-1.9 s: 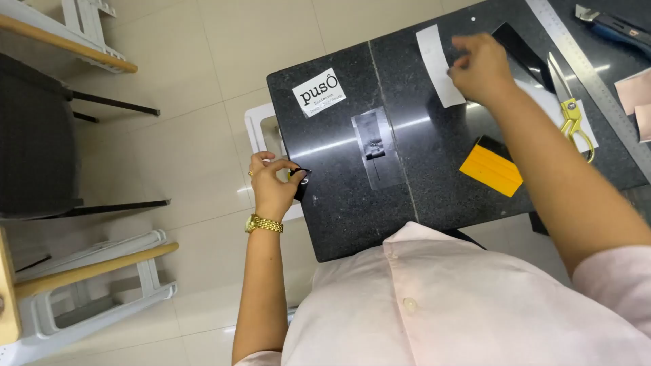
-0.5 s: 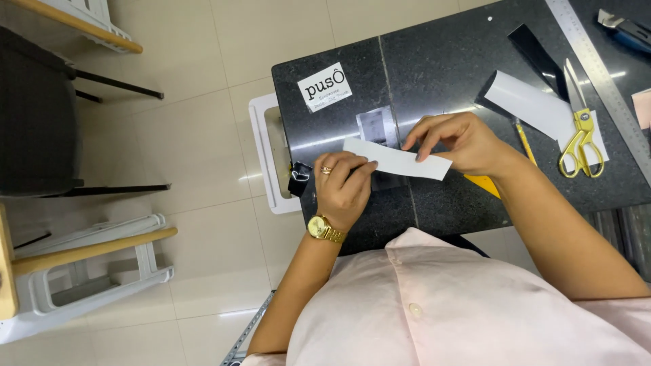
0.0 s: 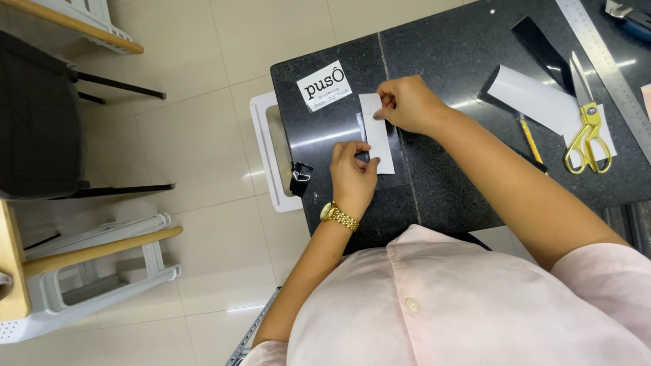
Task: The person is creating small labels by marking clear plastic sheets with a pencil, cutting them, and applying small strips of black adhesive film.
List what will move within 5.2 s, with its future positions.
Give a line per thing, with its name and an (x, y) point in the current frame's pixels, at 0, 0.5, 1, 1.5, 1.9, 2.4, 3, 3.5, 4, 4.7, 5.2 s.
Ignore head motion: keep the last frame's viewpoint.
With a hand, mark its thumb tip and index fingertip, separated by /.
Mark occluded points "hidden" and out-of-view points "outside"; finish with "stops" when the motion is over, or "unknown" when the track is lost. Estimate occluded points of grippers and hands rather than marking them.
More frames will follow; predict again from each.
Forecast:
yellow squeegee with black edge: (490, 181) (490, 181) (490, 181) (470, 151) (389, 126) (382, 117) (384, 117) (384, 112) (397, 146) (396, 90) (452, 95)
left hand: (374, 160)/(367, 151) (376, 158)/(370, 145) (377, 158)/(366, 119) (383, 163)/(364, 105) (380, 165)/(361, 103) (381, 169)/(361, 102) (381, 169)/(357, 101) (379, 169)/(354, 99) (378, 169)/(354, 98) (380, 169)/(356, 98) (383, 166)/(350, 112)
right hand: (379, 117)/(377, 106) (378, 114)/(375, 105) (439, 112)/(447, 109) (488, 163)/(488, 134) (396, 139)/(398, 106) (387, 128)/(386, 91) (385, 128)/(389, 88) (383, 124)/(392, 83) (390, 159)/(401, 121) (389, 105)/(399, 63) (375, 108)/(359, 82)

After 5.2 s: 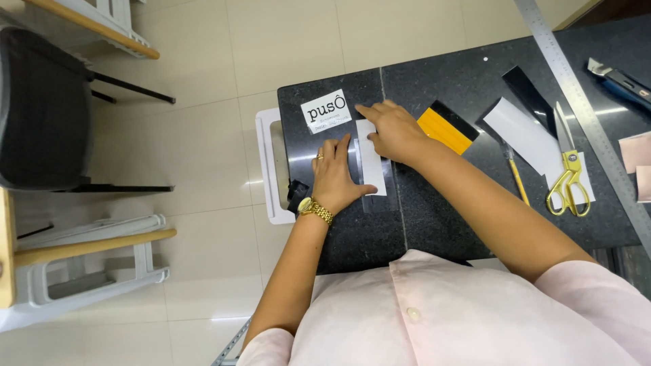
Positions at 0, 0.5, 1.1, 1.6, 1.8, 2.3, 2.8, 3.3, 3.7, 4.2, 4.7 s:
white backing paper strip: (371, 158) (372, 179) (448, 174) (428, 167) (444, 173) stops
clear plastic sheet with black film: (359, 169) (359, 172) (360, 155) (365, 159) (368, 161) (363, 159) (357, 161) (354, 163) (371, 162) (375, 178) (378, 178)
black adhesive film strip: hidden hidden hidden hidden hidden hidden (346, 150) (351, 156) (363, 149) (371, 149) (384, 130)
left hand: (376, 192)/(348, 138) (356, 158)/(361, 158) (334, 151)/(338, 156) (331, 152)/(338, 152) (328, 153)/(335, 153) (373, 182)/(348, 156) (366, 183)/(335, 151) (362, 185)/(336, 142) (365, 191)/(345, 143) (365, 194)/(351, 140) (363, 193)/(368, 158)
right hand: (373, 136)/(360, 111) (378, 149)/(370, 150) (493, 179)/(486, 174) (436, 161)/(426, 143) (407, 170)/(403, 148) (399, 170)/(396, 160) (366, 181)/(369, 178) (362, 181)/(372, 181) (374, 172)/(378, 172) (377, 145)/(389, 145) (391, 116)/(396, 117)

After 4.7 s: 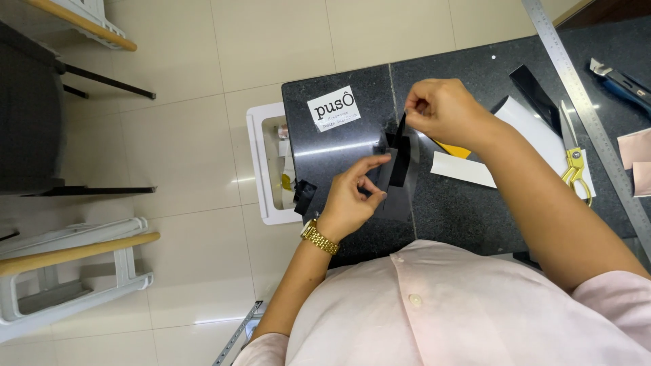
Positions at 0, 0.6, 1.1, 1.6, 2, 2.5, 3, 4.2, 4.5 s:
clear plastic sheet with black film: (397, 177) (396, 185) (407, 190) (396, 186) (391, 183) (373, 182) (393, 216) (203, 216) (252, 182)
black adhesive film strip: (400, 128) (405, 131) (409, 130) (405, 139) (399, 139) (410, 128) (301, 197) (286, 228) (286, 213)
left hand: (380, 193)/(387, 156) (378, 202)/(388, 170) (386, 216)/(395, 166) (381, 211)/(386, 153) (378, 204)/(375, 145) (360, 198)/(362, 150) (387, 227)/(371, 179) (262, 225)/(206, 211) (278, 216)/(238, 190)
right hand: (407, 113)/(413, 115) (411, 115)/(413, 112) (412, 120)/(409, 104) (419, 135)/(417, 102) (408, 142)/(407, 135) (418, 133)/(416, 126) (306, 210)/(296, 202) (300, 225)/(276, 224) (293, 212)/(274, 209)

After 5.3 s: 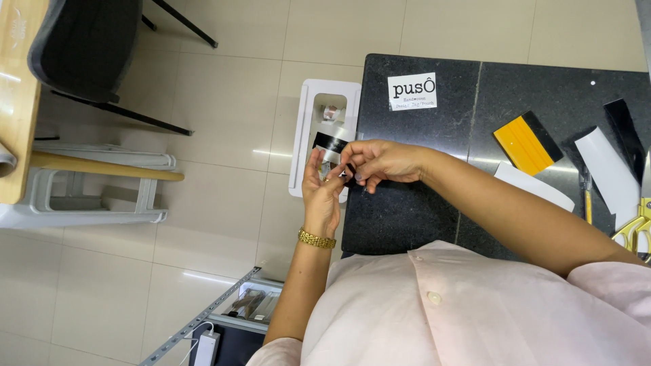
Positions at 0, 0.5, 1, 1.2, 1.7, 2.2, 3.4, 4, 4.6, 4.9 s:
clear plastic sheet with black film: (331, 146) (315, 146) (289, 134) (375, 151) (451, 160) (448, 159) (459, 178) (474, 165) (462, 144) (458, 134)
black adhesive film strip: (348, 172) (355, 164) (358, 159) stops
left hand: (345, 178)/(313, 151) (334, 177)/(290, 154) (306, 157)/(268, 134) (375, 171)/(344, 134) (441, 179)/(437, 131) (439, 168)/(437, 133) (428, 178)/(429, 150) (439, 159)/(444, 157) (448, 163)/(450, 162) (466, 169)/(468, 169)
right hand: (356, 179)/(341, 167) (357, 171)/(359, 158) (365, 163)/(376, 148) (422, 161)/(421, 151) (471, 169)/(477, 160) (468, 172)/(467, 164) (477, 172)/(472, 159) (490, 140)/(479, 148) (470, 166)/(472, 167) (480, 169)/(481, 168)

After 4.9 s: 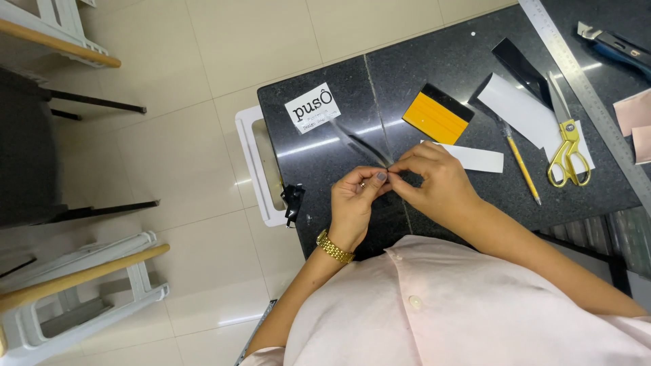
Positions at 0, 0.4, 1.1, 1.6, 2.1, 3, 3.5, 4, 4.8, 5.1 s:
clear plastic sheet with black film: (360, 144) (353, 152) (364, 143) (364, 142) (364, 145) (369, 149) (374, 149) (369, 147) (362, 149) (358, 146)
left hand: (382, 172)/(385, 171) (388, 177)/(390, 174) (382, 176)/(381, 174) (379, 174)/(378, 172) (375, 173)/(373, 171) (370, 176)/(371, 160) (367, 177)/(370, 161) (367, 178)/(368, 160) (368, 175)/(360, 161) (367, 173)/(358, 161)
right hand: (390, 172)/(391, 170) (395, 175)/(397, 177) (398, 170)/(401, 171) (401, 163)/(402, 162) (399, 159)/(400, 159) (394, 163)/(387, 153) (389, 160)/(388, 158) (390, 160)/(389, 157) (382, 166)/(383, 163) (380, 168)/(380, 164)

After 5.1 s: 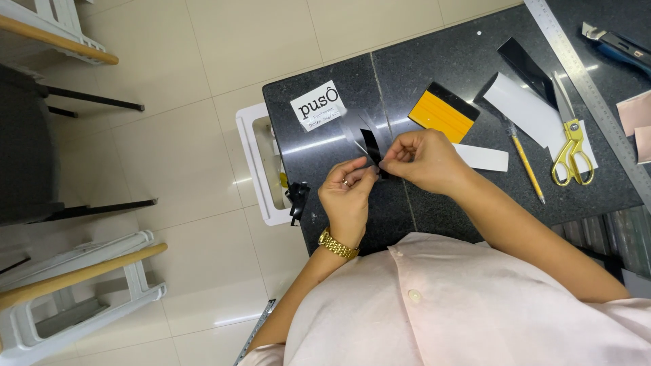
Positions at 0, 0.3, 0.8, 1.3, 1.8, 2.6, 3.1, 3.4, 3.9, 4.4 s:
clear plastic sheet with black film: (365, 143) (362, 141) (353, 136) (355, 136) (352, 135) (354, 140) (352, 136) (356, 137) (358, 141) (363, 141)
left hand: (374, 171)/(364, 159) (372, 170)/(363, 161) (370, 168)/(362, 168) (369, 167)/(363, 168) (372, 167)/(365, 169) (372, 167)/(363, 170) (372, 165)/(365, 168) (372, 165)/(364, 167) (372, 169)/(354, 170) (374, 171)/(355, 170)

